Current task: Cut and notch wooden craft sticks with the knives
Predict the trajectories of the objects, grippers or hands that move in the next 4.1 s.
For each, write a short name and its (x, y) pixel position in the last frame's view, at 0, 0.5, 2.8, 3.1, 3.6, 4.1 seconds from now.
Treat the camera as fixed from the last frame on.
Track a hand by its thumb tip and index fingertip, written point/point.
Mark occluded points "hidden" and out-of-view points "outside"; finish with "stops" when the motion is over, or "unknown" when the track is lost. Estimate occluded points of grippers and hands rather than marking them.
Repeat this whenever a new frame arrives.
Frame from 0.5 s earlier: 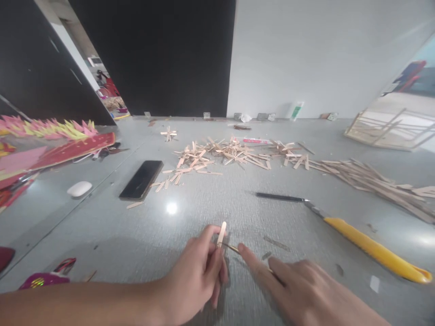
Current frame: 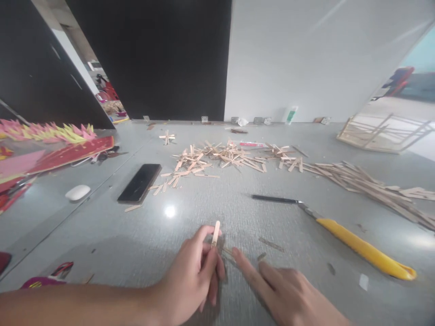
wooden craft stick: (215, 238) (213, 239) (202, 227) (203, 226) (202, 234) (198, 245)
slim brown craft knife: (232, 260) hidden (228, 232) (234, 232) stops
left hand: (225, 245)/(221, 246) (224, 245)/(219, 249) (198, 222)/(212, 244) (206, 228)/(216, 240) (193, 244)/(196, 208) (192, 260)/(197, 215)

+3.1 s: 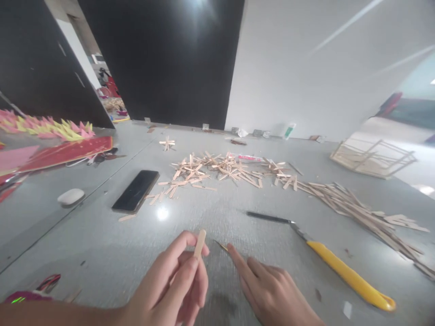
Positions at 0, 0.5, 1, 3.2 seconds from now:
wooden craft stick: (198, 249) (198, 261) (193, 275) (198, 267)
slim brown craft knife: (226, 250) (221, 254) (221, 261) (227, 259)
left hand: (202, 254)/(210, 263) (189, 276)/(193, 230) (188, 295)/(193, 239) (192, 286)/(195, 238)
right hand: (253, 276)/(231, 248) (246, 272)/(229, 245) (249, 274)/(227, 249) (244, 268)/(229, 245)

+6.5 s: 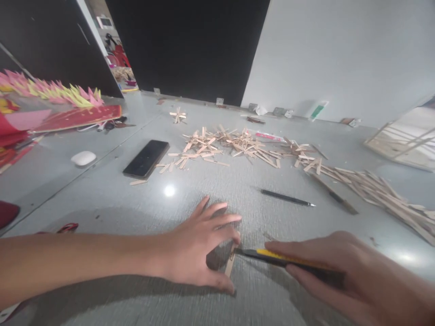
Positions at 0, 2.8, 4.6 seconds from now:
yellow and black utility knife: (285, 261) (260, 260) hidden
wooden craft stick: (231, 261) (231, 259) (226, 245)
left hand: (236, 305)/(240, 248) (244, 307)/(237, 246) (234, 272)/(230, 225)
right hand: (292, 261)/(262, 261) (247, 265)/(241, 253) unknown

